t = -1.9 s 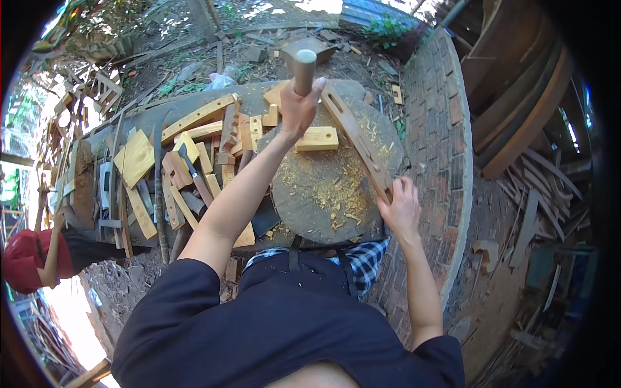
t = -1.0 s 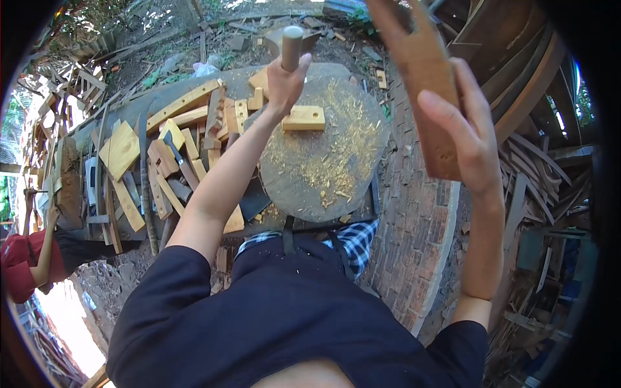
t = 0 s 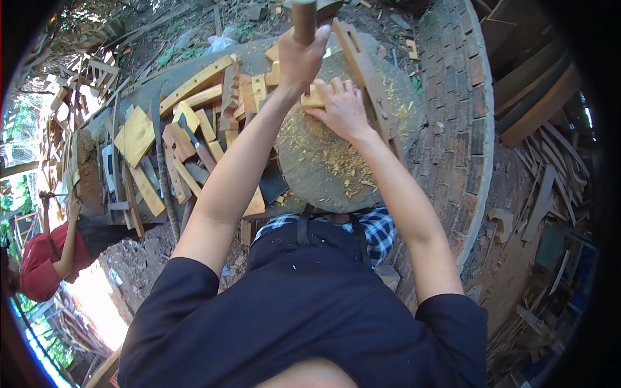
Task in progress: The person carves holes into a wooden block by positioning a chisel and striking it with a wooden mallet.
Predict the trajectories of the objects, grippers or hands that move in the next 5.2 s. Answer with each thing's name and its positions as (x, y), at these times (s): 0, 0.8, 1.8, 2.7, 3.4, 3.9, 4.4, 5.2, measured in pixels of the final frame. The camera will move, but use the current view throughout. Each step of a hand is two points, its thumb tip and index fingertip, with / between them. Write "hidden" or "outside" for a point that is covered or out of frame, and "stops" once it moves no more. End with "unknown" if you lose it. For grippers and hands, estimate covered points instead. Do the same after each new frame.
wooden-handled chisel: (305, 41) (315, 53) (273, 44) (304, 38) (275, 46) (298, 42) (293, 43) (300, 28)
small yellow wooden block with holes: (316, 98) (317, 103) (316, 105) (317, 105) (317, 113) (317, 113) (317, 113) (312, 102)
long curved slotted wooden beam (mallet): (369, 89) (369, 89) (369, 89) (369, 89) (369, 89) (409, 41) (403, 52) (370, 100)
left hand: (328, 28)/(321, 43) (344, 31)/(331, 32) (277, 13)/(272, 28) (321, 2)/(314, 12) (281, 18)/(276, 30) (313, 16)/(303, 22) (306, 20)/(300, 27) (316, 8)/(309, 19)
right hand: (309, 113)/(316, 82) (313, 110)/(320, 84) (313, 119)/(329, 87) (313, 119)/(328, 88) (351, 120)/(387, 90) (413, 117)/(422, 92) (407, 123)/(417, 99) (308, 114)/(327, 96)

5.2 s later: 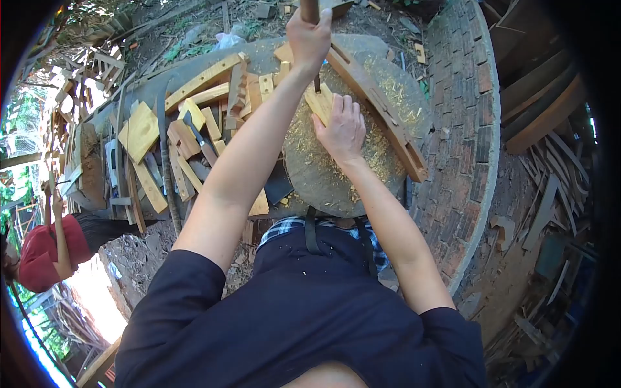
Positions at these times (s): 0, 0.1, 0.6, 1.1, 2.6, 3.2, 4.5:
wooden-handled chisel: (311, 29) (331, 32) (382, 63) (290, 49) (285, 46) (301, 46) (345, 53)
small yellow wooden block with holes: (321, 105) (322, 104) (326, 109) (324, 100) (317, 114) (310, 112) (322, 97)
left hand: (329, 9)/(321, 20) (353, 15)/(345, 27) (408, 81)/(393, 73) (319, 33)/(301, 35) (284, 9)/(285, 20) (312, 10)/(305, 32) (370, 35)/(360, 49)
right hand: (317, 117)/(336, 99) (317, 117)/(336, 99) (317, 118)/(336, 99) (318, 114)/(337, 97) (332, 129)/(339, 85) (320, 128)/(329, 100) (375, 118)/(399, 99)

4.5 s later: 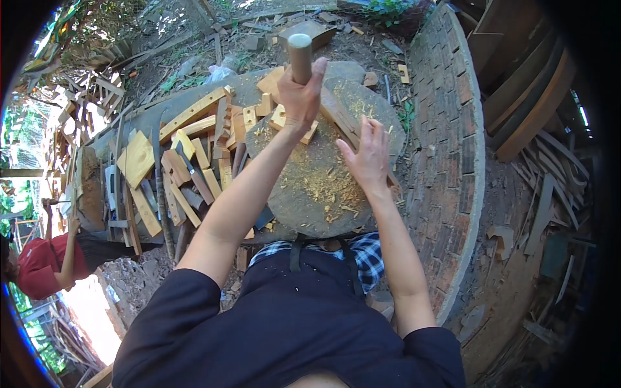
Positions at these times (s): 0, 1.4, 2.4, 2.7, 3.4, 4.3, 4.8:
wooden-handled chisel: (302, 81) (288, 84) (302, 79) (305, 78) (312, 59) (268, 96) (236, 98)
small yellow wooden block with holes: (294, 124) (294, 124) (294, 124) (294, 124) (294, 124) (292, 123) (304, 144)
long curved slotted wooden beam (mallet): (347, 124) (405, 195) (433, 46) (427, 65) (355, 121) (363, 130) (363, 130)
left hand: (323, 61)/(316, 76) (308, 62)/(307, 72) (321, 65)/(314, 78) (322, 64)/(315, 72) (327, 48)/(321, 53) (260, 69)/(257, 79) (224, 68)/(224, 82)
right hand: (342, 140)/(362, 119) (445, 153)/(430, 137) (413, 112)/(448, 62) (409, 117)/(438, 59) (356, 165)/(381, 141) (294, 139)/(310, 119) (312, 131)/(318, 106)

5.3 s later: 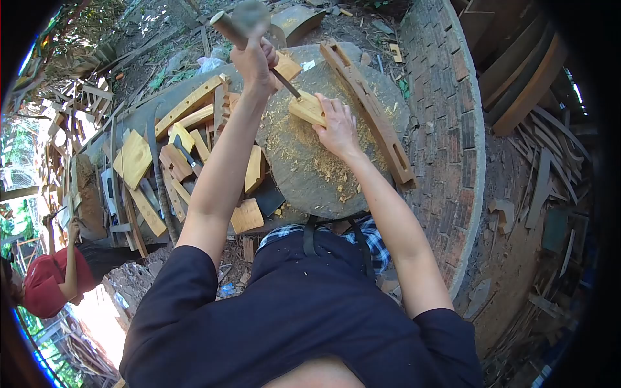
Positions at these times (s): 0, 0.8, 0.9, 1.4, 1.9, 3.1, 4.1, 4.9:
wooden-handled chisel: (257, 55) (255, 60) (260, 58) (276, 45) (275, 46) (285, 51) (294, 53) (272, 47)
small yellow wooden block with holes: (310, 110) (309, 109) (309, 109) (309, 109) (312, 113) (312, 113) (303, 110) (307, 97)
long curved slotted wooden beam (mallet): (372, 110) (372, 110) (372, 110) (372, 110) (363, 98) (369, 42) (368, 102) (368, 102)
left hand: (262, 26)/(256, 44) (259, 30)/(256, 48) (266, 31)/(264, 46) (293, 25)/(286, 36) (292, 28)/(286, 40) (303, 34)/(298, 48) (304, 27)/(296, 35) (273, 11)/(264, 35)

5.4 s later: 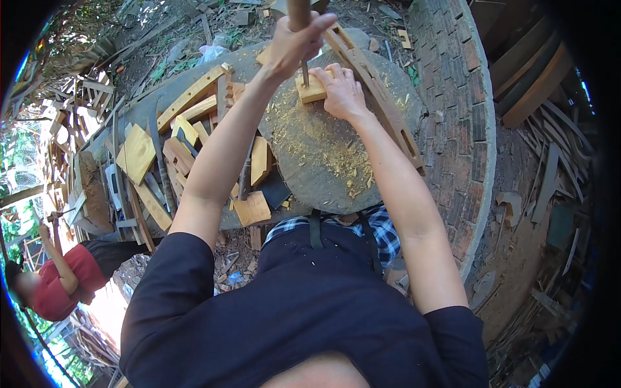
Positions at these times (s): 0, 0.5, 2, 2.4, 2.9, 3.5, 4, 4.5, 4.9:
wooden-handled chisel: (302, 35) (284, 32) (298, 35) (305, 37) (304, 38) (304, 35) (312, 33) (336, 37) (240, 44)
small yellow wooden block with holes: (314, 86) (316, 87) (317, 89) (317, 89) (317, 89) (317, 89) (315, 86) (318, 87) (320, 105)
long curved slotted wooden beam (mallet): (380, 95) (380, 95) (408, 57) (387, 30) (401, 42) (382, 93) stops
left hand: (331, 19)/(310, 36) (298, 9)/(282, 29) (326, 22)/(316, 35) (334, 29)/(324, 40) (334, 26)/(323, 36) (335, 23)/(321, 34) (341, 12)/(331, 17) (362, 34)/(351, 38) (248, 13)/(245, 32)
right hand: (329, 98)/(312, 74) (330, 97)/(312, 73) (428, 133)/(423, 123) (444, 131)/(453, 98) (420, 120)/(436, 85) (322, 107)/(336, 69) (312, 102)/(319, 68) (314, 103)/(325, 69) (320, 121)/(332, 87)

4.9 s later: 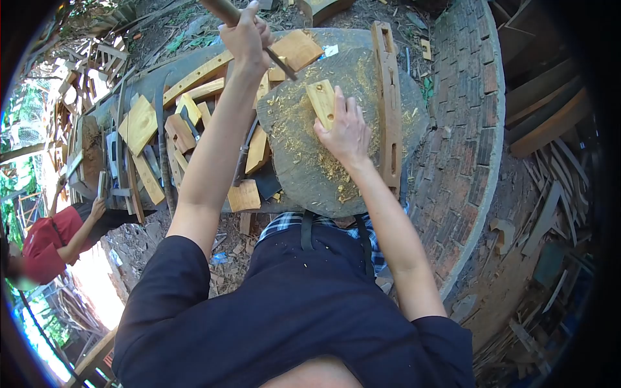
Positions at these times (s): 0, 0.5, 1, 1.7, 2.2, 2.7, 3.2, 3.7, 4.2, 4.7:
wooden-handled chisel: (250, 34) (274, 46) (317, 52) (341, 58) (336, 49) (330, 38) (321, 37) (310, 36) (279, 46) (222, 78)
small yellow wooden block with holes: (324, 105) (324, 107) (328, 115) (322, 120) (322, 120) (322, 120) (321, 110) (321, 109) (320, 109) (331, 122)
long curved slotted wooden beam (mallet): (389, 105) (389, 105) (389, 105) (395, 115) (548, 62) (401, 90) (381, 107) stops
left hand: (263, 3)/(257, 22) (273, 12)/(272, 31) (335, 23)/(327, 29) (362, 44)/(350, 38) (357, 33)/(345, 34) (355, 23)/(345, 29) (346, 19)/(337, 32) (327, 8)/(318, 17) (289, 8)/(278, 26) (216, 40)/(214, 59)
right hand: (321, 121)/(339, 88) (320, 125)/(342, 93) (319, 126)/(342, 93) (394, 173)/(410, 157) (494, 183)/(521, 119) (401, 160)/(422, 143) (306, 122)/(339, 93) (314, 122)/(338, 94) (313, 124)/(337, 95) (353, 117)/(332, 114)

